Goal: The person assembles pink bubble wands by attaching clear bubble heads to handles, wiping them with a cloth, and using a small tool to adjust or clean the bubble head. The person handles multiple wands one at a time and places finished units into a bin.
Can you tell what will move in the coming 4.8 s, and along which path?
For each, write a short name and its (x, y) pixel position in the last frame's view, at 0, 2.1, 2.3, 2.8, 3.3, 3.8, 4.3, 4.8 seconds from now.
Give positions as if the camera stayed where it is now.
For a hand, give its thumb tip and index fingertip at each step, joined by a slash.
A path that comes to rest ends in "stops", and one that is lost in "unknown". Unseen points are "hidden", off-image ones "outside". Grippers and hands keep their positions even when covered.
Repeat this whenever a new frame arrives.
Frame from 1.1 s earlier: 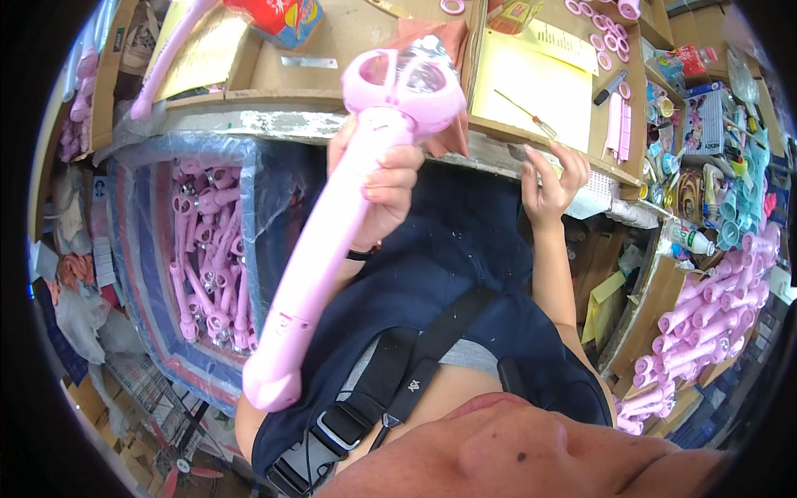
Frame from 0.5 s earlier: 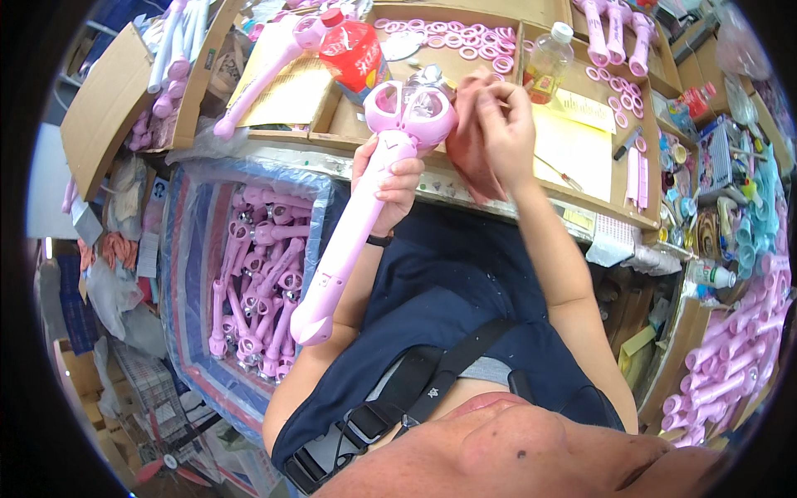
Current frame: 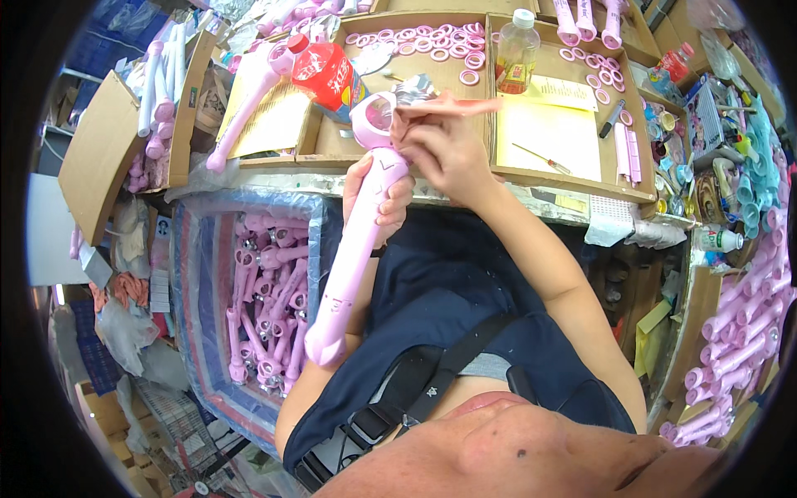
pink bubble wand: (370, 205) (384, 181) (374, 180) (363, 191) (381, 212) (367, 164) (375, 160) (322, 183)
salmon cloth: (436, 115) (415, 139) (418, 176) (446, 157) (461, 105) (435, 115) stops
left hand: (359, 153)/(399, 163) (403, 197)/(385, 165) (385, 182)/(377, 162) (307, 183)/(365, 145) (322, 201)/(375, 153) (327, 158)/(370, 138) (381, 171)/(382, 143) (246, 199)/(294, 131)
right hand: (425, 138)/(428, 130) (415, 150)/(415, 142) (437, 147)/(426, 147) (478, 132)/(467, 125) (476, 102)/(464, 103) (408, 278)/(405, 243) (415, 270)/(414, 240) (439, 256)/(430, 219)

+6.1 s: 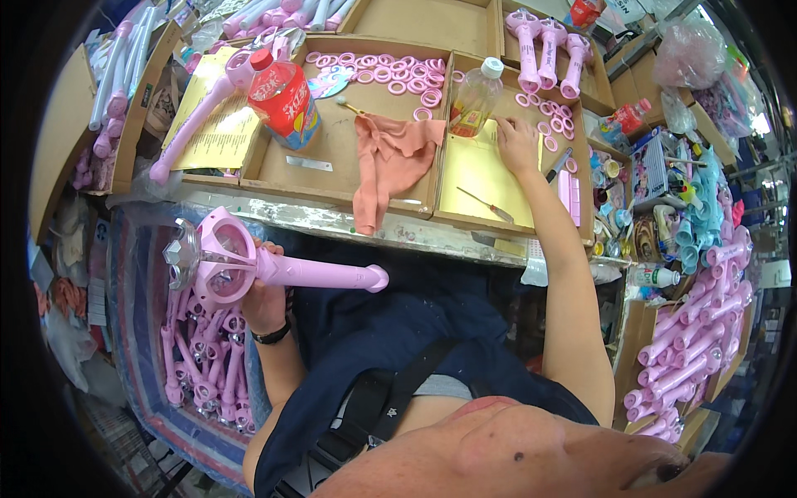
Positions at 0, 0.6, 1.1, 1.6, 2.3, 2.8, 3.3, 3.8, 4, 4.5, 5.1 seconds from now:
pink bubble wand: (274, 269) (268, 290) (293, 221) (329, 215) (307, 220) (313, 245) (325, 232) (326, 233) (326, 232) (311, 252) (318, 105)
clear printed sticker: hidden (545, 127) (540, 154) (417, 174) (551, 157) (607, 223) (406, 201) (405, 204) (405, 203) (387, 207) (359, 181)
left hand: (256, 286)/(248, 239) (192, 329)/(192, 244) (246, 277)/(249, 197) (282, 272)/(282, 184) (250, 279)/(257, 201) (241, 328)/(243, 218) (278, 297)/(274, 206) (278, 308)/(276, 207) (286, 300)/(277, 206) (300, 325)/(274, 222) (314, 153)/(311, 122)
right hand: (499, 130)/(499, 119) (563, 120)/(540, 116) (527, 157)/(543, 144) (438, 176)/(435, 167) (556, 166)/(551, 153) (605, 225)/(599, 212) (428, 199)/(428, 192) (428, 199)/(428, 192) (427, 200)/(427, 193) (438, 181)/(484, 155) (356, 232)/(372, 196)

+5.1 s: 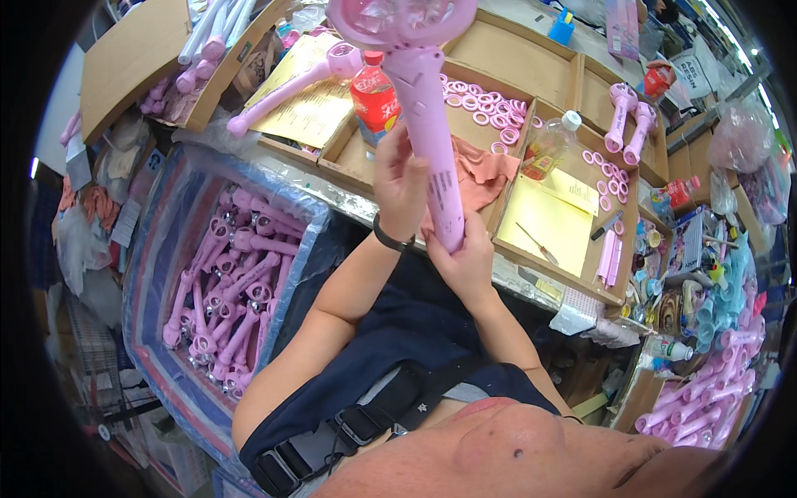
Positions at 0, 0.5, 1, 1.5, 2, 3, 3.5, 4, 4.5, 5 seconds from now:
pink bubble wand: (426, 112) (563, 144) (632, 131) hidden hidden (599, 108) stops
pink bubble wand: hidden hidden hidden hidden hidden hidden (200, 276) (420, 181) (377, 183) (414, 188)
salmon cloth: (479, 177) (479, 177) (479, 177) (479, 177) (479, 177) (479, 177) (485, 170) (518, 151) (461, 185) (514, 139)
left hand: (416, 152)/(414, 125) (429, 224)/(441, 220) (393, 317)/(393, 299) (441, 344)/(451, 329) (374, 309)/(380, 294) (264, 256)/(270, 262) (246, 325)/(210, 303) (390, 287)/(383, 222) (367, 291)/(350, 226) (391, 281)/(385, 226)
right hand: (422, 236)/(445, 207) (555, 224)/(540, 202) (611, 115)/(609, 116) (505, 340)/(511, 325) (500, 319)/(512, 296) (460, 272)/(461, 250) (537, 139)/(523, 135) (527, 147)/(520, 141) (486, 118)/(481, 116) (562, 56)/(547, 48)

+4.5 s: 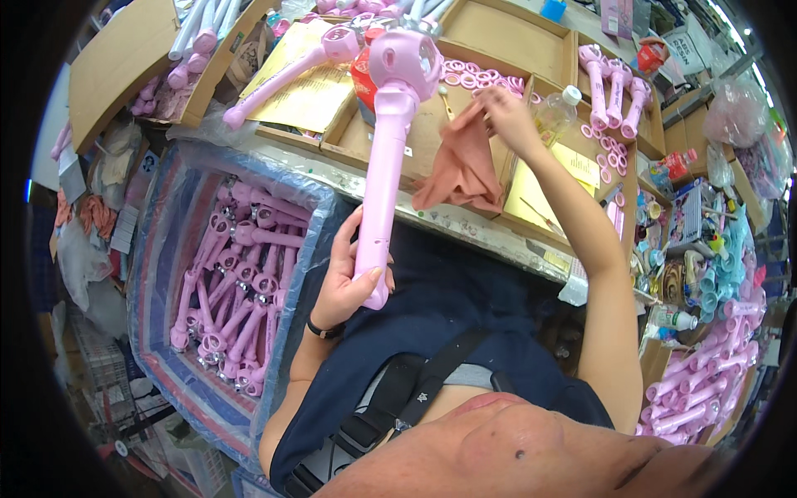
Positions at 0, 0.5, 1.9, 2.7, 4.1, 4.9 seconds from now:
pink bubble wand: (386, 162) (422, 166) (487, 177) (479, 149) (360, 161) (360, 167)
salmon cloth: (464, 162) (517, 115) (497, 151) (447, 166) (464, 255) (454, 275)
left hand: (383, 271)/(360, 207) (404, 260)/(394, 205) (406, 254)/(444, 210) (385, 226)/(380, 188) (358, 147)/(364, 114) (340, 126)/(357, 109)
right hand: (487, 95)/(482, 93) (562, 33)/(546, 25) (525, 128)/(524, 113) (455, 152)/(442, 143) (444, 228)/(428, 225) (433, 243)/(420, 242)

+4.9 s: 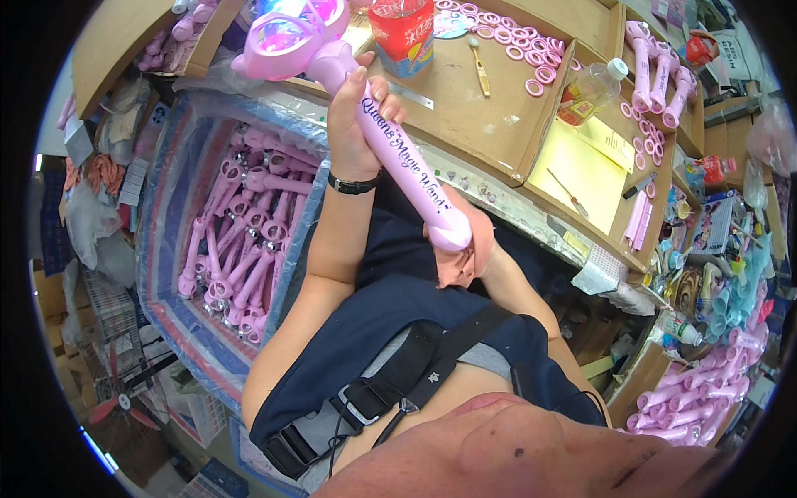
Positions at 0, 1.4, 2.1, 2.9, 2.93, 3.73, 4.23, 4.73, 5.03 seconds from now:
pink bubble wand: (371, 118) (452, 209) (447, 204) (458, 206) (455, 206) (416, 191) (422, 171) (419, 193) (416, 204)
salmon cloth: (466, 243) (542, 209) (489, 225) (546, 218) (543, 219) (538, 125) (499, 82) stops
left hand: (348, 74)/(371, 55) (452, 239)/(466, 152) (468, 225)/(466, 143) (477, 220)/(473, 149) (472, 224)/(475, 160) (396, 153)/(447, 188) (442, 175)/(420, 103) (454, 181)/(448, 107) (454, 165)/(442, 115)
right hand: (446, 207)/(433, 204) (499, 136)/(468, 121) (501, 167)/(521, 135) (512, 178)/(526, 139) (496, 183)/(524, 143) (576, 81)/(556, 83) (512, 119)/(501, 100) (508, 135)/(498, 120) (527, 143)/(493, 123)

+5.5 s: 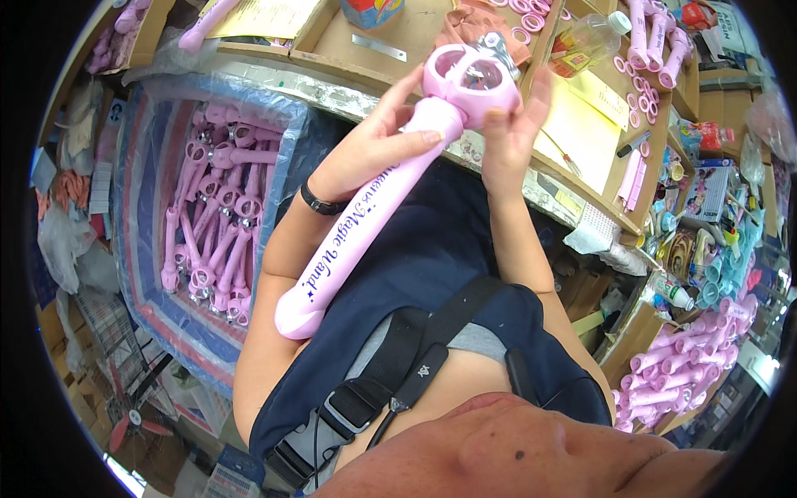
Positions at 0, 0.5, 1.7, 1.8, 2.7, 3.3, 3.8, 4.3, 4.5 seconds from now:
pink bubble wand: (398, 172) (397, 166) (443, 88) (443, 87) (444, 96) (454, 101) (476, 89) (468, 98) (448, 90)
left hand: (440, 138)/(424, 72) (429, 126)/(433, 84) (461, 113)/(462, 95) (444, 92)/(461, 82) (449, 96)/(459, 81) (424, 29)/outside (432, 35)/outside (418, 38)/(403, 5) (379, 59)/(414, 26)
right hand: (494, 97)/(514, 65) (545, 82)/(535, 61) (419, 174)/(437, 146) (419, 176)/(439, 147) (427, 190)/(439, 161) (481, 210)/(451, 188) (466, 174)/(488, 143) (463, 184)/(489, 144) (444, 171)/(482, 126)

